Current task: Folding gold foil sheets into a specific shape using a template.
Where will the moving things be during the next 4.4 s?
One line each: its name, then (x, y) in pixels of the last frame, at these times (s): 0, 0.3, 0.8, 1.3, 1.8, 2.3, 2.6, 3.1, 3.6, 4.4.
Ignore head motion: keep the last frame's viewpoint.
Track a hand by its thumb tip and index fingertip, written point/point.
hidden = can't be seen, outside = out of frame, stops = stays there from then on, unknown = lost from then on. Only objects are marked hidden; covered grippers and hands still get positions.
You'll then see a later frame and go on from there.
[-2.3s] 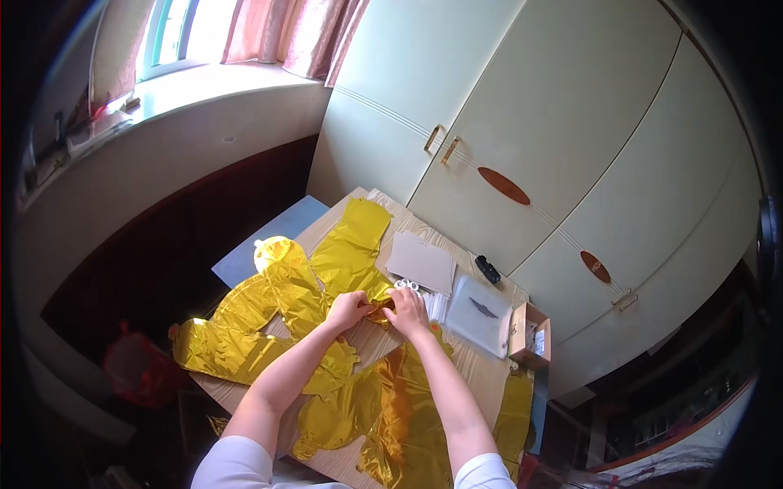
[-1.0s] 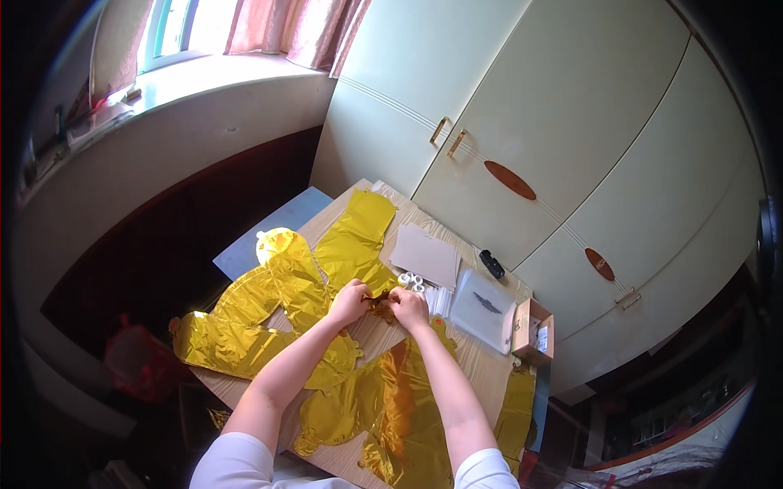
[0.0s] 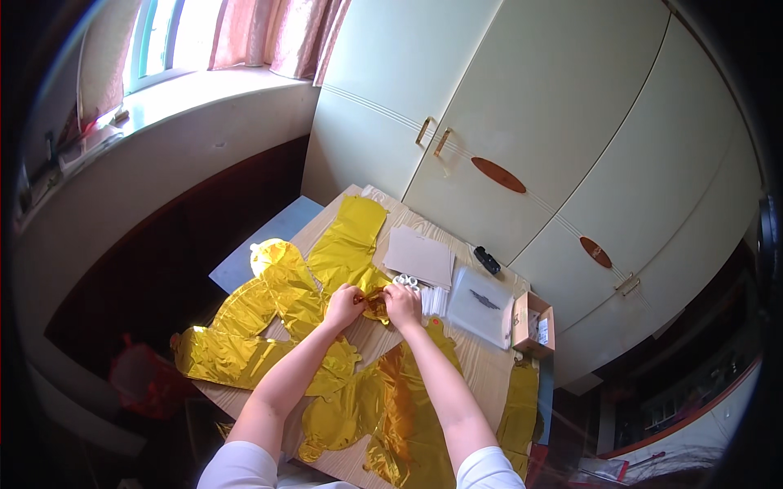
J-shaped gold foil balloon: (344, 254) (343, 256) (355, 248) (357, 194) (361, 161) (434, 213) (385, 338) (376, 383) (379, 412) (418, 416)
left hand: (366, 301)/(361, 296) (362, 298)/(359, 295) (349, 253)/(346, 257) (359, 150)/(356, 148) (372, 123)/(372, 121) (413, 210)/(414, 210) (389, 401)/(412, 382) (383, 463)/(392, 437) (324, 394)/(336, 402) (403, 343)/(397, 305)
right hand: (382, 293)/(387, 294) (367, 311)/(371, 305) (361, 315)/(363, 299) (354, 316)/(362, 296) (351, 316)/(360, 296) (357, 314)/(370, 291) (412, 366)/(373, 356) (383, 433)/(377, 406) (405, 444)/(393, 409) (449, 487)/(451, 443)

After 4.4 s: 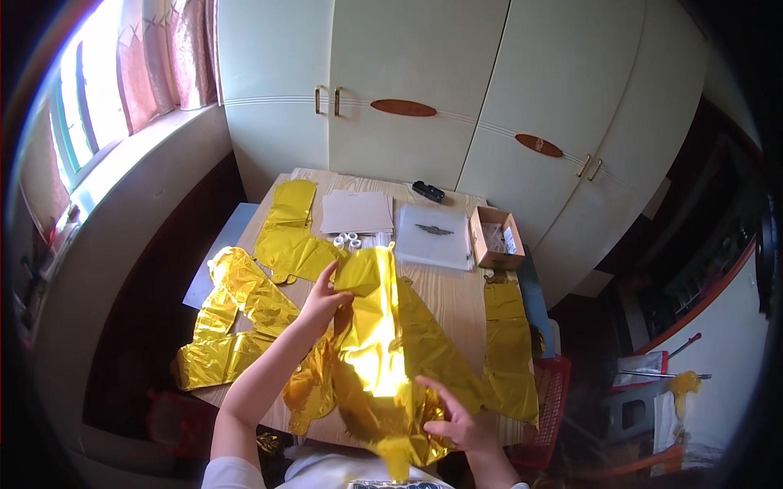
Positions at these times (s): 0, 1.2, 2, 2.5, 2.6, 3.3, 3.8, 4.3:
left hand: (350, 295)/(336, 262) (392, 354)/(396, 319) (389, 356)/(396, 320) (390, 356)/(397, 320) (389, 356)/(395, 319) (388, 354)/(389, 317) stops
right hand: (425, 429)/(417, 380) (441, 421)/(440, 390) (375, 398)/(377, 374) (372, 403)/(372, 377) stops

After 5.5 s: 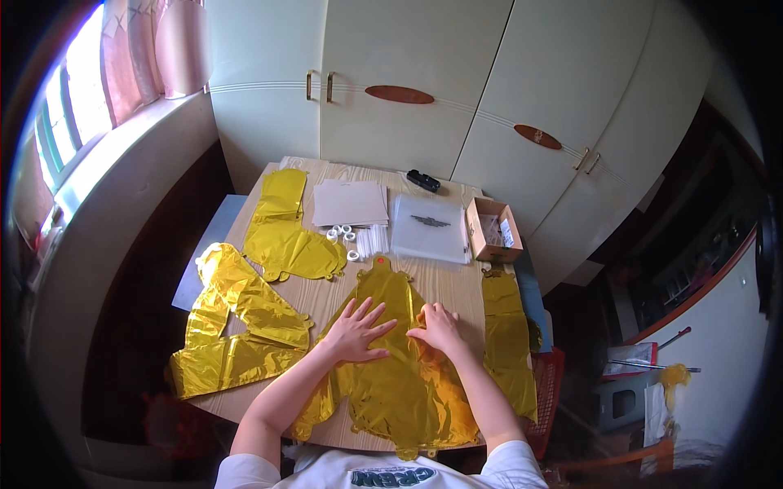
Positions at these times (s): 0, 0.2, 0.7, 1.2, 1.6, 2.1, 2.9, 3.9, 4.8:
right hand: (408, 334)/(424, 313) (411, 335)/(429, 327) (406, 356)/(419, 355) (398, 361)/(400, 357) (405, 357)/(401, 353) (409, 353)/(408, 331) (408, 372)/(409, 315) (407, 372)/(414, 313) (450, 415)/(473, 392)

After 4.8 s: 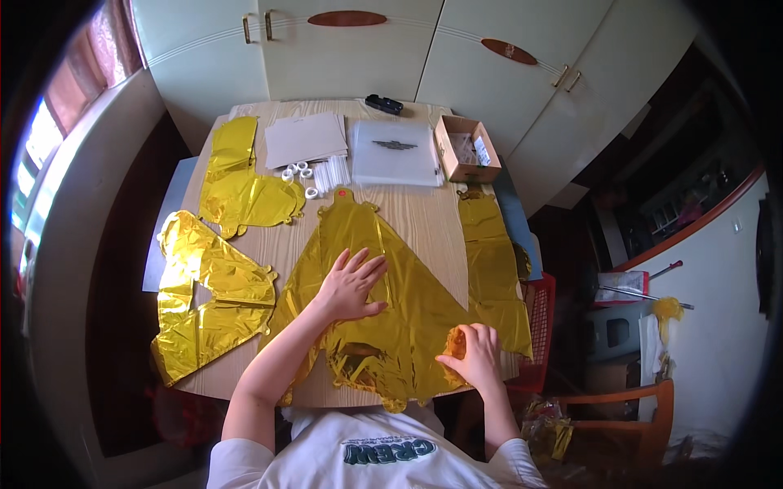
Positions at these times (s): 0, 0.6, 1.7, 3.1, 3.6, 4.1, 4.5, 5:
right hand: (439, 357)/(461, 329) (436, 377)/(446, 377) (402, 365)/(397, 346) (393, 378)/(389, 350) (395, 390)/(384, 342) (401, 402)/(381, 334) (428, 367)/(451, 344) (431, 378)/(447, 359)

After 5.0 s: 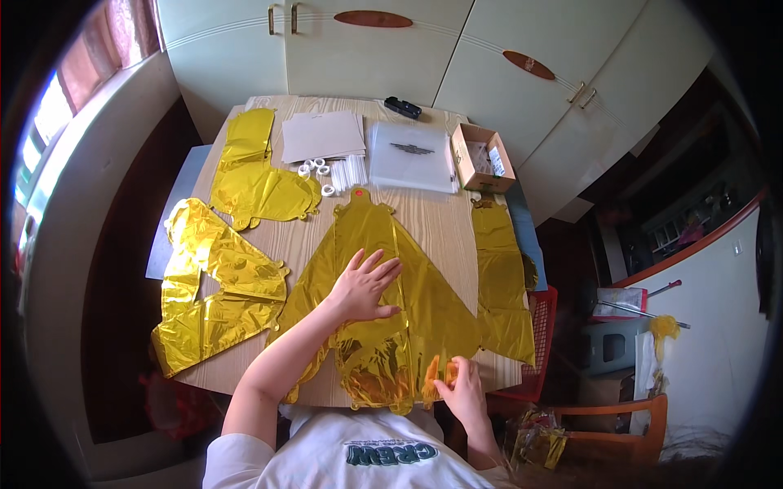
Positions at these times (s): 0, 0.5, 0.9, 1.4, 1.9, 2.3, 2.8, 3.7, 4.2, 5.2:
right hand: (436, 381)/(453, 364) (425, 383)/(436, 380) (418, 385)/(421, 369) (408, 382)/(408, 360) (400, 390)/(399, 359) (401, 397)/(392, 352) (398, 397)/(393, 339) (388, 376)/(388, 339) (389, 379)/(398, 345) (389, 386)/(396, 352)

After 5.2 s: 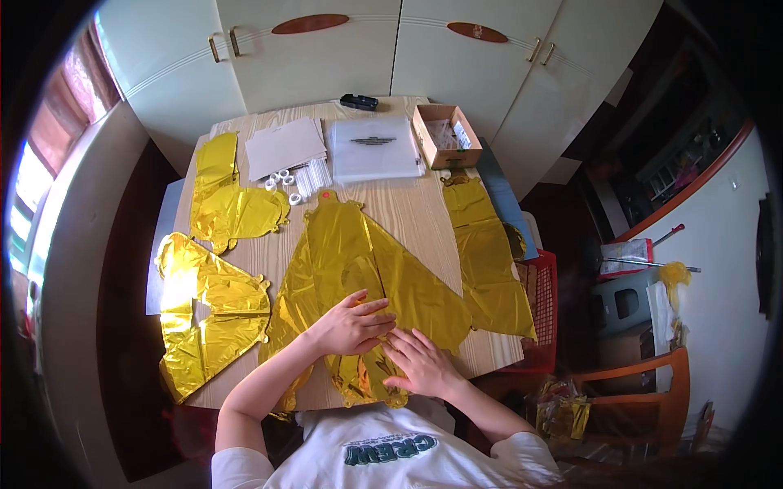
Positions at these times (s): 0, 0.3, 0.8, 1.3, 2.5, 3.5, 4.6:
right hand: (386, 380)/(387, 345) (389, 391)/(388, 358) (401, 415)/(394, 389) (402, 412)/(391, 390) (403, 354)/(399, 342) (404, 391)/(400, 340) (420, 314)/(441, 274)

